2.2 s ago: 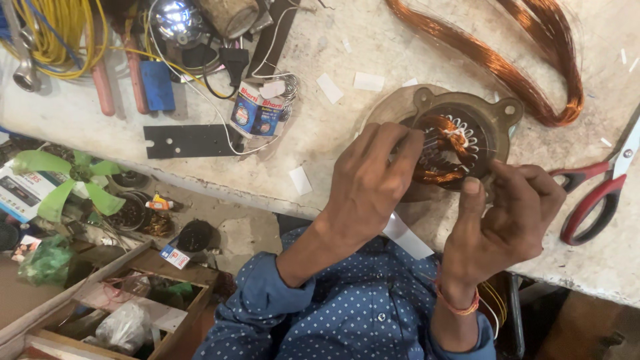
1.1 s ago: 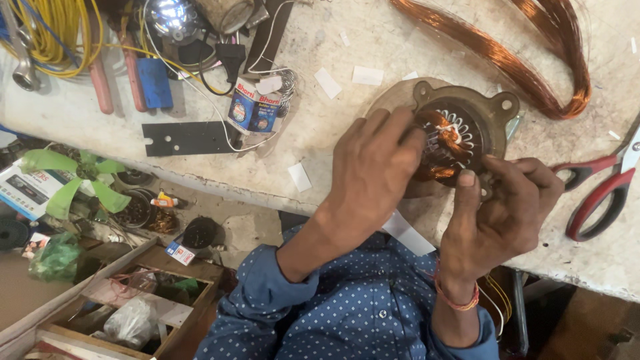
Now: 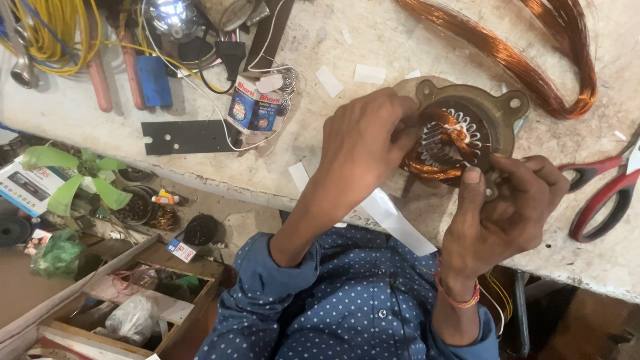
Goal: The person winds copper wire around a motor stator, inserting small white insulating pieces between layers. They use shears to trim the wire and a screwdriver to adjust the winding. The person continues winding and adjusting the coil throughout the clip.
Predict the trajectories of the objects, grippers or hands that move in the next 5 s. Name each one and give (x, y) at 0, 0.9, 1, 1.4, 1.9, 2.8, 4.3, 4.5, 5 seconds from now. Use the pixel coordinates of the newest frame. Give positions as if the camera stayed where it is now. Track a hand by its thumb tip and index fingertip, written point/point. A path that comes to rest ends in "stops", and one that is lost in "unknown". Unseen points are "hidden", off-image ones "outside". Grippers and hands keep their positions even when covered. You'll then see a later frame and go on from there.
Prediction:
motor stator with copper windings: (457, 138) (460, 140) (463, 132) (468, 136) (473, 135) (467, 141) (413, 154) (413, 150) (417, 146)
left hand: (414, 129)/(410, 118) (410, 141)/(422, 116) (420, 128)/(421, 103) (429, 130)/(422, 116) (428, 131)/(428, 109) (420, 134)/(417, 117) (413, 241)/(402, 156) (417, 235)/(400, 156) (418, 229)/(404, 163)
right hand: (474, 169)/(498, 163) (478, 171)/(499, 161) (480, 166)/(506, 152) (485, 170)/(511, 157) (487, 168)/(513, 153) (456, 178)/(544, 138) (426, 209)/(454, 140) (430, 207)/(449, 141) (433, 197)/(464, 141)

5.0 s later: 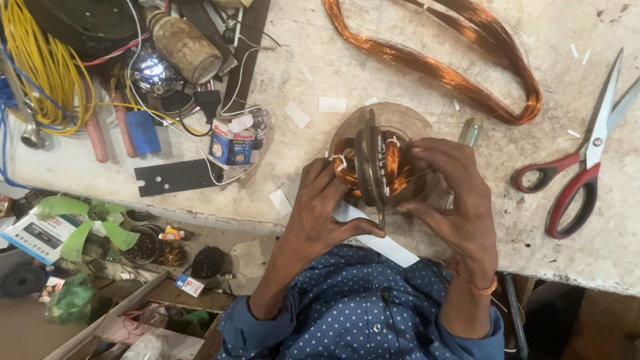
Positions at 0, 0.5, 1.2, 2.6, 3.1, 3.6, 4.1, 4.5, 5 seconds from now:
motor stator with copper windings: (372, 165) (372, 167) (410, 174) (382, 180) (377, 178) (375, 175) (378, 168) (374, 172) (375, 166)
left hand: (383, 240)/(364, 181) (389, 238)/(366, 174) (429, 200)/(405, 162) (356, 196)/(360, 176) (355, 208)/(350, 169) (342, 182)/(337, 178) (349, 193)/(342, 168) (340, 180)/(331, 155) (346, 190)/(344, 166)
right hand: (393, 210)/(409, 157) (386, 207)/(397, 166) (411, 211)/(415, 188) (394, 202)/(388, 179) (389, 199)/(385, 184) (391, 196)/(389, 181) (377, 198)/(381, 179) stops

